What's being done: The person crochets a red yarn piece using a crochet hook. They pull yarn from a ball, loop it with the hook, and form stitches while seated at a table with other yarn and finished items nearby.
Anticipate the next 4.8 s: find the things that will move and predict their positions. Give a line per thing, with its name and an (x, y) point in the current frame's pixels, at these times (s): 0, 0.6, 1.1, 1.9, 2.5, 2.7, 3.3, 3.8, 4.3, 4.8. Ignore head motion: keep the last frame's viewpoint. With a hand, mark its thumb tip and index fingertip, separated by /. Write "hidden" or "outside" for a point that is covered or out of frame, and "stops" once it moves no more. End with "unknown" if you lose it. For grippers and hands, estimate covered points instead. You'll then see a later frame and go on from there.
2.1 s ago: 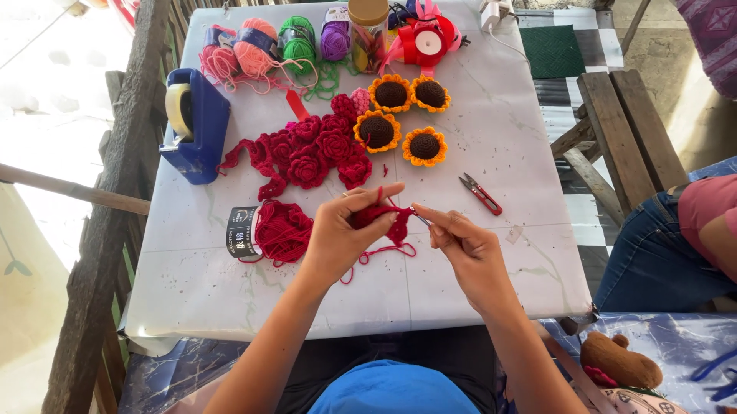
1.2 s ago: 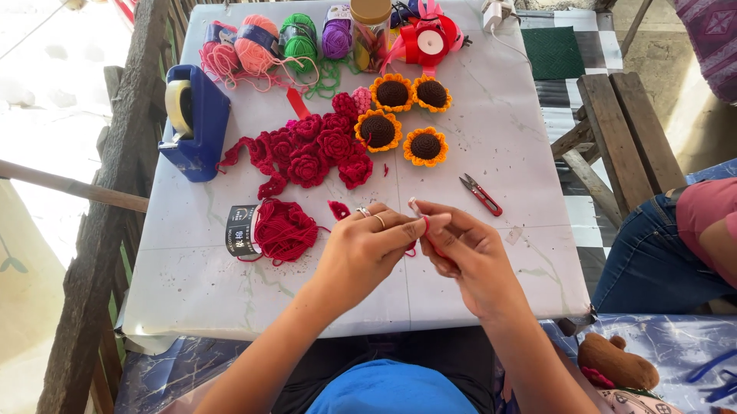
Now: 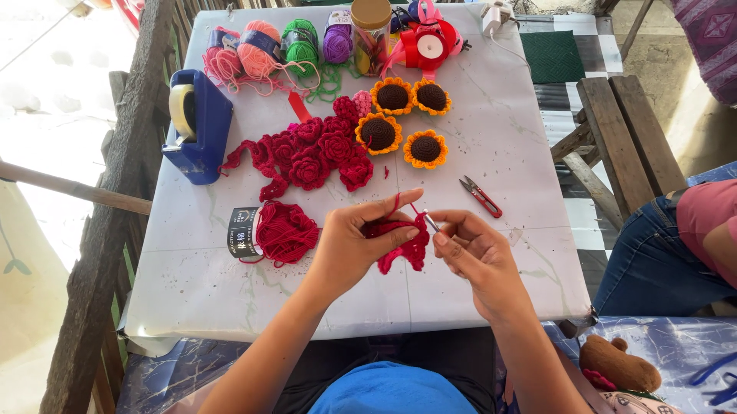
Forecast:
red crochet piece: (403, 241) (393, 243) (416, 236) (406, 230) (399, 237) (406, 232) (411, 246) (415, 231) (394, 235) (392, 242)
red-handled crochet hook: (439, 231) (436, 231) (431, 232) (432, 217) (435, 231) (434, 220) (432, 226) (435, 222) (429, 222) (441, 228)
left hand: (420, 234)/(417, 195) (402, 225)/(402, 196) (416, 225)/(421, 223) (423, 228)/(423, 211) (418, 227)/(418, 211) (422, 230)/(423, 207) (414, 245)/(417, 198) (420, 231)/(419, 184) (413, 221)/(410, 189) (416, 232)/(410, 185)
right hand: (437, 234)/(430, 216) (448, 229)/(428, 223) (429, 225)/(424, 226) (440, 219)/(441, 215) (438, 231)/(419, 218) (438, 219)/(440, 210) (433, 230)/(418, 221) (442, 225)/(441, 217) (441, 234)/(418, 218) (436, 222)/(429, 200)

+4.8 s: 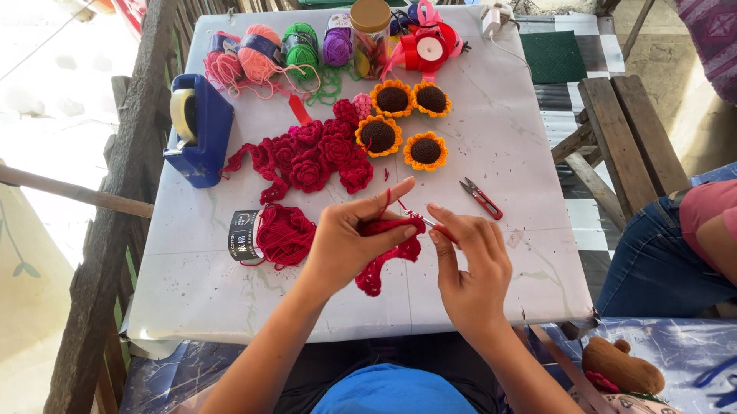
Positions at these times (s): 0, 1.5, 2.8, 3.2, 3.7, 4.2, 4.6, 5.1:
red crochet piece: (391, 245) (401, 235) (409, 242) (418, 237) (403, 236) (404, 249) (411, 256) (410, 258)
red-handled crochet hook: (441, 231) (459, 235) (444, 225) (432, 233) (440, 229) (443, 239) (457, 252) (451, 248)
left hand: (416, 235)/(410, 189) (406, 221)/(403, 187) (408, 221)/(399, 189) (418, 227)/(425, 237) (415, 227)/(402, 171) (417, 235)/(418, 183) (421, 242)/(409, 167) (422, 244)/(400, 156)
right hand: (436, 226)/(429, 203) (456, 233)/(426, 229) (445, 223)/(427, 210) (431, 225)/(416, 217) (449, 236)/(426, 219) (450, 248)/(432, 231) (450, 251)/(435, 221) (455, 254)/(435, 225)

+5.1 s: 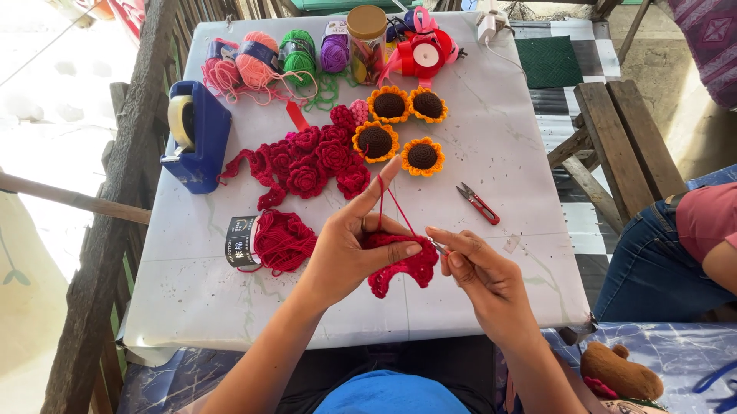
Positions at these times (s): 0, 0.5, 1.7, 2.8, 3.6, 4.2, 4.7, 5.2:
red crochet piece: (407, 262) (410, 260) (387, 265) (402, 241) (405, 264) (397, 247) (409, 272) (393, 253)
red-handled crochet hook: (447, 252) (445, 262) (430, 247) (428, 242) (434, 237) (437, 229) (440, 238) (452, 238)
left hand: (418, 249)/(396, 161) (391, 223)/(383, 184) (406, 259)/(391, 170) (415, 238)/(415, 190) (406, 240)/(423, 242) (404, 229)/(396, 187) (424, 235)/(419, 247) (412, 240)/(406, 196)
right hand: (451, 258)/(431, 230) (455, 266)/(432, 247) (434, 251)/(418, 235) (432, 233)/(428, 230) (429, 236)/(424, 230) (444, 232)/(427, 219) (444, 228)/(439, 223) (456, 240)/(442, 228)

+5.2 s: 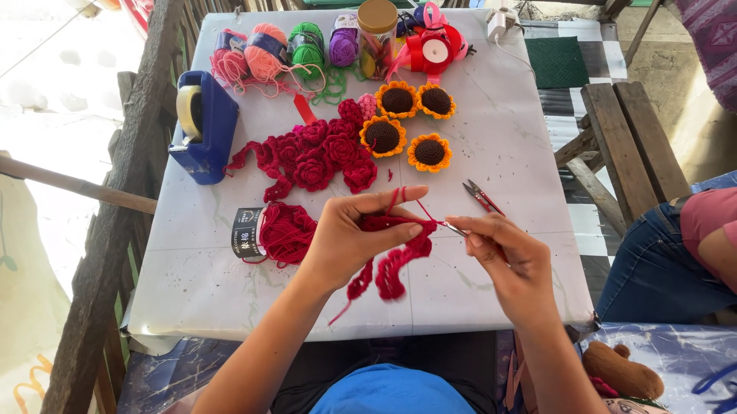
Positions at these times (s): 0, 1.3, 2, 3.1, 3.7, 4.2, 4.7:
red crochet piece: (403, 247) (410, 235) (410, 241) (416, 251) (417, 221) (412, 236) (401, 222)
red-handled crochet hook: (462, 233) (454, 227) (453, 223) (463, 232) (451, 228) (441, 227) (450, 221)
left hand: (422, 235)/(417, 191) (431, 224)/(423, 185) (416, 220)/(412, 185) (421, 231)/(420, 207) (421, 217)/(427, 189) (430, 228)/(425, 185) (426, 220)/(416, 174)
right hand: (466, 236)/(452, 223) (455, 227)/(439, 209) (454, 229)/(437, 211) (453, 233)/(460, 211) (452, 221)/(447, 189) (443, 230)/(445, 228) (447, 221)/(431, 203)

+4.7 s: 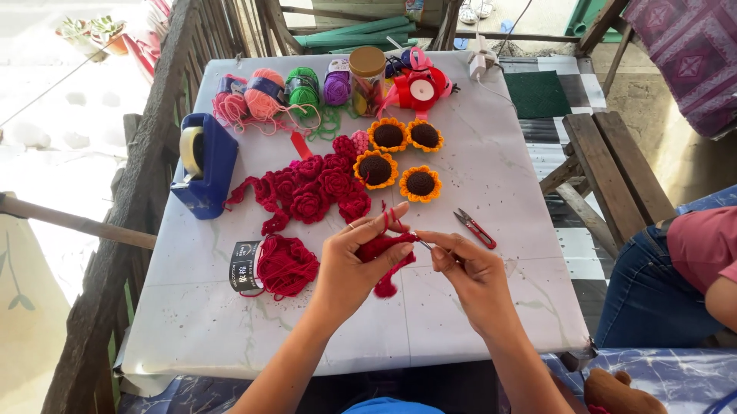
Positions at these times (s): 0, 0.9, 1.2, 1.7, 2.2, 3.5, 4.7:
red crochet piece: (391, 253) (387, 248) (409, 270) (401, 265) (399, 267) (409, 265) (395, 271)
left hand: (415, 250)/(404, 208) (413, 254)/(413, 239) (412, 251)/(407, 203) (421, 255)/(420, 217) (410, 252)/(410, 242) (407, 244)/(410, 227) (393, 250)/(396, 219)
right hand: (435, 251)/(420, 234) (443, 261)/(428, 237) (444, 258)/(435, 238) (452, 266)/(435, 241) (446, 253)/(442, 237) (446, 255)/(421, 236) (439, 262)/(425, 239)

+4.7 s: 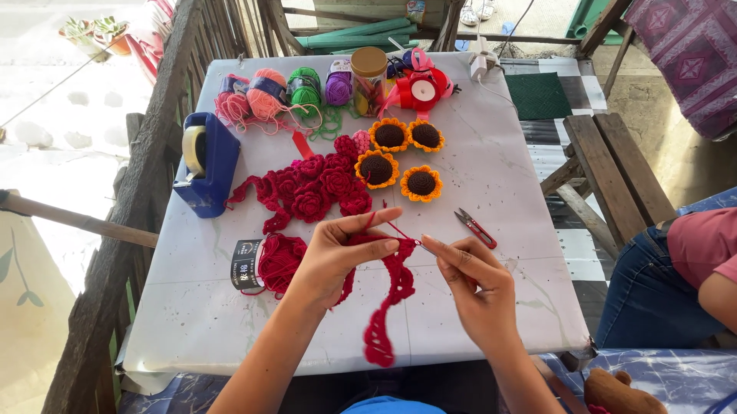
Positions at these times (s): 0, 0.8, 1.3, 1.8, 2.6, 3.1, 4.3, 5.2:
red crochet piece: (396, 270) (389, 264) (410, 277) (409, 275) (397, 267) (400, 262) (400, 289) (402, 273)
left hand: (395, 249)/(397, 218) (402, 254)/(400, 230) (415, 266)/(408, 222) (417, 266)/(418, 222) (419, 263)/(418, 221) (413, 256)/(412, 219) (414, 250)/(412, 266) (410, 257)/(405, 203)
right hand: (440, 261)/(426, 238) (442, 257)/(427, 249) (428, 264)/(422, 260) (430, 264)/(429, 265) (427, 269)/(428, 271) (444, 262)/(438, 235) (430, 254)/(430, 247) (445, 253)/(439, 234)

